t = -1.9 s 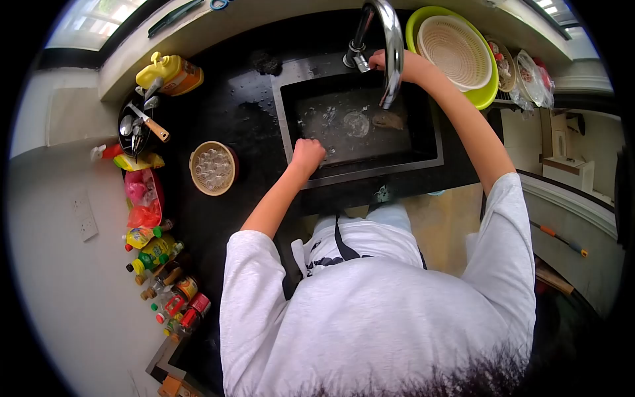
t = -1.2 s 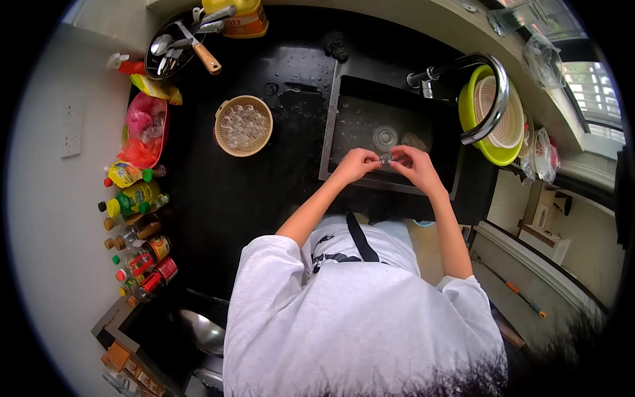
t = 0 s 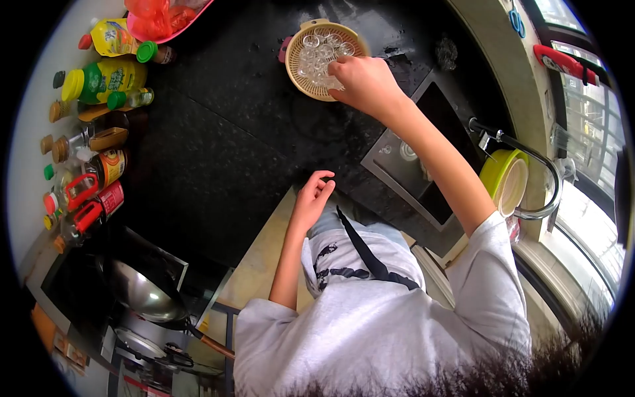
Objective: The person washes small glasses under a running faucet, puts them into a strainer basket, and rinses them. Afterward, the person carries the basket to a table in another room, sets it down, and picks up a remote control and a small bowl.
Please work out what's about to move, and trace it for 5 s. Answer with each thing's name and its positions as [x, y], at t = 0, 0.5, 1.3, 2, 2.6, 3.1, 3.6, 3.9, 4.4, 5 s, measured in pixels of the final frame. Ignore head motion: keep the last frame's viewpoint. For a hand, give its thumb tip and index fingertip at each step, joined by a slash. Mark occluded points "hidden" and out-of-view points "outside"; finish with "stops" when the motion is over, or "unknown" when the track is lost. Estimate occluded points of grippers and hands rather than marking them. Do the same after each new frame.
small clear stemmed glass: hidden hidden hidden hidden hidden hidden [396, 152] [421, 151] [427, 153] [450, 128]
small clear stemmed glass: hidden hidden [390, 145] [413, 145] [426, 151] [424, 140] [416, 128] [421, 143] [428, 138] [447, 122]
small clear stemmed glass: hidden hidden hidden hidden [408, 132] [399, 135] [407, 130] [409, 130] [418, 140] [439, 130]
left hand: [332, 184]/[332, 176] [393, 192]/[390, 192] [372, 150]/[376, 144] [409, 159]/[407, 154] [420, 138]/[415, 151] [409, 143]/[404, 145] [423, 131]/[428, 143] [424, 127]/[432, 138] [435, 138]/[440, 144] [446, 125]/[454, 137]
right hand: [337, 90]/[338, 75] [423, 144]/[423, 138] [391, 148]/[393, 139] [420, 143]/[418, 148] [434, 137]/[426, 149] [433, 130]/[422, 134] [393, 155]/[394, 147] [430, 146]/[421, 147] [425, 155]/[427, 155] [380, 151]/[386, 134]

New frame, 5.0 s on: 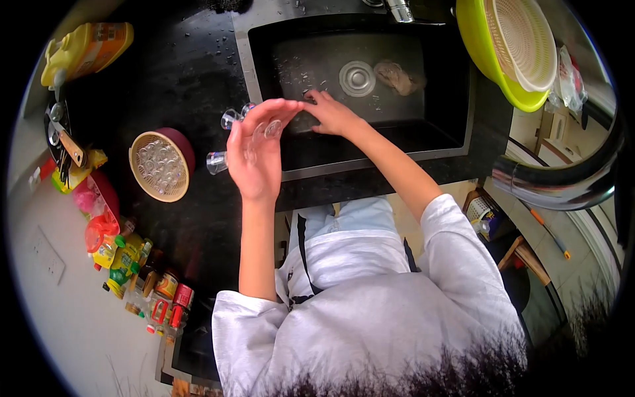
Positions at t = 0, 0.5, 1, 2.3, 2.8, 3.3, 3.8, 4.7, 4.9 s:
small clear stemmed glass: [309, 97] [304, 114] [343, 106] [414, 122] [373, 201] [405, 124] [389, 121] [375, 112] [375, 115]
small clear stemmed glass: hidden hidden [335, 119] [385, 133] [347, 176] [351, 151] [364, 161] [371, 151] [373, 152]
small clear stemmed glass: [250, 111] [252, 165] [277, 122] [344, 147] [345, 132] [346, 123] [346, 113] hidden hidden
small clear stemmed glass: [231, 119] [218, 164] [259, 127] [314, 141] [299, 157] [339, 116] [339, 106] hidden hidden
small clear stemmed glass: [217, 162] [208, 200] [243, 162] [273, 180] [273, 201] [336, 129] [332, 117] [348, 119] [344, 125]
left hand: [235, 122]/[280, 101] [215, 169]/[242, 153] [263, 125]/[305, 119] [304, 139]/[340, 174] [306, 150]/[366, 97] [382, 126]/[391, 125] [384, 130]/[374, 118] [393, 110]/[384, 104] [394, 111]/[386, 105]
right hand: [313, 126]/[298, 108] [309, 126]/[301, 119] [352, 97]/[344, 95] [399, 108]/[393, 124] [370, 186]/[359, 162] [430, 111]/[403, 103] [400, 113]/[388, 115] [432, 24]/[426, 24] [431, 28]/[426, 27]

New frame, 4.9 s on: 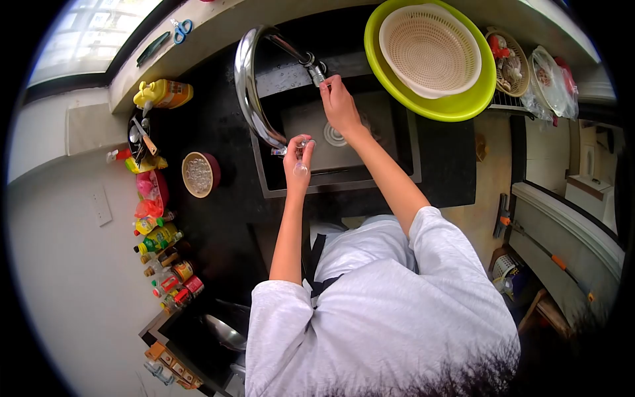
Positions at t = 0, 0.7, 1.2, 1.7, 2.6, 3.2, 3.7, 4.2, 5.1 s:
small clear stemmed glass: [303, 146] [317, 142] [311, 144] [310, 144] [355, 153] [182, 164] [184, 169] [190, 173] hidden
small clear stemmed glass: [301, 169] [323, 168] [319, 172] [302, 172] [266, 220] [225, 245] [220, 245] [221, 243] [314, 152]
small clear stemmed glass: hidden [302, 137] [294, 142] [286, 150] [246, 201] [213, 232] [210, 232] [211, 228] [308, 141]
small clear stemmed glass: hidden [294, 143] [287, 141] [282, 149] [240, 199] [211, 230] [207, 230] [208, 227] [297, 139]
small clear stemmed glass: [279, 151] [289, 147] [284, 147] [280, 153] [240, 204] [211, 234] [207, 234] [208, 231] [287, 140]
left hand: [312, 142]/[310, 139] [318, 151]/[316, 145] [318, 150]/[311, 144] [314, 149]/[312, 148] [266, 192]/[266, 187] [221, 222]/[223, 220] [217, 223]/[218, 221] [218, 221]/[220, 220] [310, 156]/[304, 156]
right hand: [323, 84]/[328, 84] [316, 143]/[319, 138] [317, 143]/[314, 140] [318, 151]/[311, 135] [354, 164]/[358, 160] [185, 171]/[178, 161] [186, 171]/[179, 166] [193, 175]/[186, 171] [312, 151]/[314, 151]

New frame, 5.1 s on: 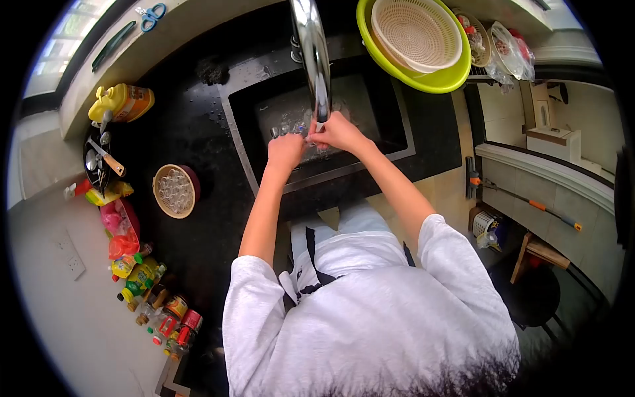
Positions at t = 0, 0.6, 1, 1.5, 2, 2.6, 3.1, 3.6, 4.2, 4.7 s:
small clear stemmed glass: [310, 140] [313, 131] [320, 125] [351, 116] [335, 122] [316, 130] [293, 127] [152, 182] [154, 180] [159, 187]
small clear stemmed glass: [299, 130] [302, 121] [306, 125] [310, 129] [296, 143] [294, 149] [231, 196] [221, 250] [227, 250] [226, 249]
small clear stemmed glass: [286, 129] [290, 121] [288, 126] [286, 132] [283, 138] [283, 148] [227, 202] [222, 256] stops
small clear stemmed glass: [275, 132] [279, 125] [277, 131] [275, 137] [273, 143] [248, 175] [224, 208] [223, 261] [229, 260] [228, 259]
left hand: [303, 146]/[296, 147] [303, 138]/[298, 140] [324, 141]/[322, 142] [327, 140]/[314, 153] [295, 152]/[289, 155] [294, 163]/[289, 164] [254, 204]/[251, 208] [236, 248]/[239, 253] stops
right hand: [311, 137]/[313, 138] [316, 130]/[312, 128] [317, 121]/[324, 122] [346, 110]/[348, 104] [337, 76]/[323, 62] [310, 133]/[310, 119] [282, 122]/[293, 119] [155, 186]/[147, 181] [156, 180]/[150, 178] [163, 185]/[156, 185]

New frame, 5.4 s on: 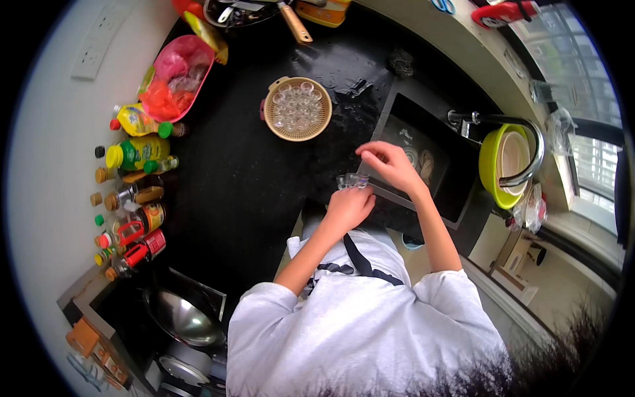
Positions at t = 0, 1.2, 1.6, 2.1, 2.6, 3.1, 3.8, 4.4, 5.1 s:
small clear stemmed glass: [362, 181] hidden hidden [431, 177] [431, 167] [438, 170] [439, 173] [453, 204] [316, 122]
small clear stemmed glass: [351, 180] [427, 156] [428, 159] hidden hidden hidden hidden hidden hidden
small clear stemmed glass: [342, 182] hidden hidden [421, 159] hidden hidden hidden hidden hidden
left hand: [373, 197]/[366, 198] [435, 168]/[430, 173] [437, 171]/[431, 176] [427, 175]/[423, 173] [426, 165]/[420, 167] [423, 175]/[415, 179] [427, 176]/[422, 169] [420, 189]/[418, 183] [407, 193]/[403, 190]
right hand: [363, 159]/[363, 154] [476, 140]/[468, 138] [475, 142]/[467, 140] [438, 176]/[435, 175] [440, 165]/[437, 158] [440, 166]/[438, 168] [441, 173]/[442, 171] [449, 207]/[454, 207] [309, 129]/[315, 120]

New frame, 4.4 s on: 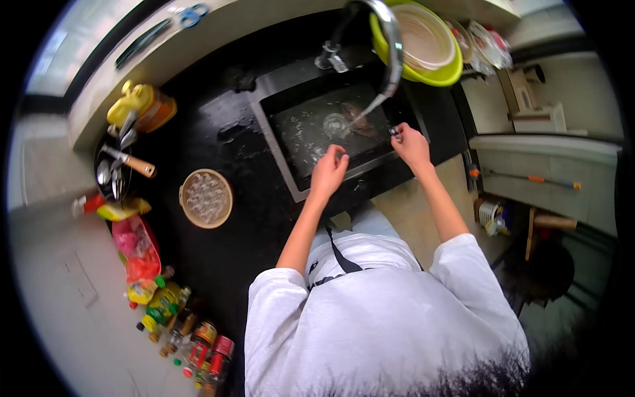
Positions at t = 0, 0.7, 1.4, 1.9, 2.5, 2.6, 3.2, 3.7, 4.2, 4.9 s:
small clear stemmed glass: [396, 132] [216, 203] [215, 202] hidden hidden hidden hidden hidden hidden hidden
small clear stemmed glass: hidden hidden hidden [332, 137] [349, 124] [345, 122] [356, 122] [352, 124] [354, 117] [324, 130]
small clear stemmed glass: hidden hidden hidden [323, 139] [326, 127] hidden hidden hidden hidden [292, 176]
left hand: [346, 157]/[341, 152] [333, 174]/[330, 174] [336, 171]/[334, 171] [348, 148]/[347, 146] [360, 136]/[358, 131] [347, 124]/[343, 124] [353, 113]/[349, 119] [338, 110]/[338, 125] [341, 102]/[344, 112] [314, 162]/[308, 160]
right hand: [394, 138]/[399, 134] [217, 211]/[215, 201] [222, 212]/[213, 199] [338, 133]/[339, 132] [348, 116]/[348, 122] [347, 116]/[346, 123] [360, 113]/[354, 116] [352, 122]/[349, 121] [361, 117]/[350, 113] [321, 112]/[323, 123]

